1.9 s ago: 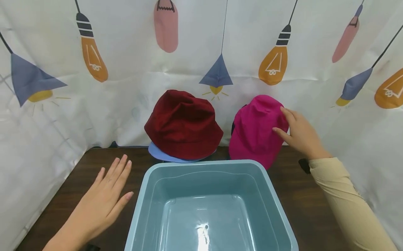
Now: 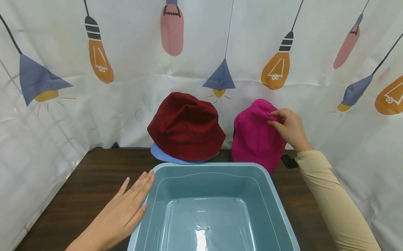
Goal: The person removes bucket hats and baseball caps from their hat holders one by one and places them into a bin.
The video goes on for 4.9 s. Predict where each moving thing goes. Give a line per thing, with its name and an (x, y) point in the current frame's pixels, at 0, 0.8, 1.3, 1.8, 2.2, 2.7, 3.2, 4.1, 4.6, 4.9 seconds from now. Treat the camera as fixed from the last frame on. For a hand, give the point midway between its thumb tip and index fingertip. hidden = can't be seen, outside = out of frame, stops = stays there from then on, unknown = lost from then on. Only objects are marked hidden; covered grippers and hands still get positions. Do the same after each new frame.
magenta baseball cap: (259, 134) (262, 132) (264, 128) (267, 128) (269, 128) (269, 128) (265, 138) (256, 144) (250, 153) (245, 160)
right hand: (265, 118) (272, 108) (278, 103) (280, 100) (282, 101) (283, 100) (280, 100) (271, 109) (266, 118) (260, 127)

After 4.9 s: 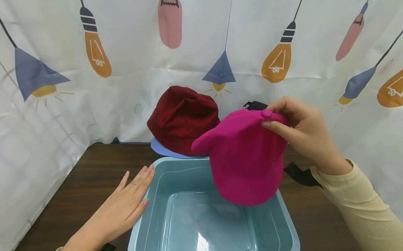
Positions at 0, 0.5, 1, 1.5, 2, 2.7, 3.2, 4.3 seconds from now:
magenta baseball cap: (245, 155) (238, 165) (232, 175) (225, 186) (225, 195) (224, 202) (223, 205) (221, 223)
right hand: (261, 121) (250, 133) (240, 144) (233, 155) (227, 168) (224, 180) (225, 185) (225, 209)

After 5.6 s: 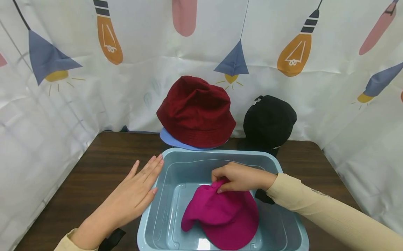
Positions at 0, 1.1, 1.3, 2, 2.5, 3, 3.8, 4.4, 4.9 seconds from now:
magenta baseball cap: (222, 215) (213, 215) (212, 215) (210, 216) (210, 216) (210, 216) (210, 210) stops
right hand: (211, 194) (187, 194) (185, 194) (182, 194) (181, 195) (180, 194) (186, 187) (201, 179) (219, 165)

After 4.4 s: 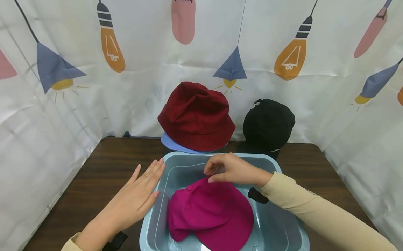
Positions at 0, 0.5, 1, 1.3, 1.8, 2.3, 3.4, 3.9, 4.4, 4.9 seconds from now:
right hand: (201, 181) (219, 166) (240, 149) (249, 146) (256, 142) (260, 137) (274, 124) (278, 118) (279, 116) (276, 117)

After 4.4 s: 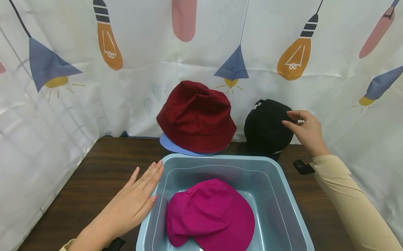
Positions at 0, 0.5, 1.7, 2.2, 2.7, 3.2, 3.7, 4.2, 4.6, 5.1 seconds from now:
black baseball cap: (268, 126) (268, 126) (269, 130) (271, 130) (270, 130) (271, 131) (273, 130) (275, 129) (279, 132) (281, 134)
right hand: (282, 117) (279, 118) (279, 120) (280, 120) (280, 119) (281, 118) (283, 114) (292, 111) (292, 107) (288, 110)

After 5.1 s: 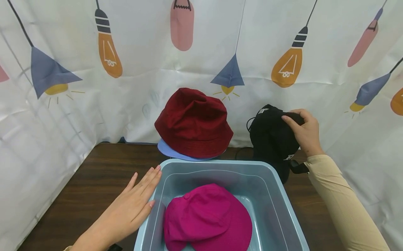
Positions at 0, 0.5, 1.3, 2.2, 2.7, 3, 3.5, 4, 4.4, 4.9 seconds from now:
black baseball cap: (274, 138) (275, 138) (276, 138) (275, 140) (274, 140) (276, 139) (284, 135) (292, 129) (300, 124) (302, 130)
right hand: (282, 115) (281, 113) (286, 114) (281, 116) (283, 117) (284, 117) (296, 110) (311, 101) (324, 96) (331, 98)

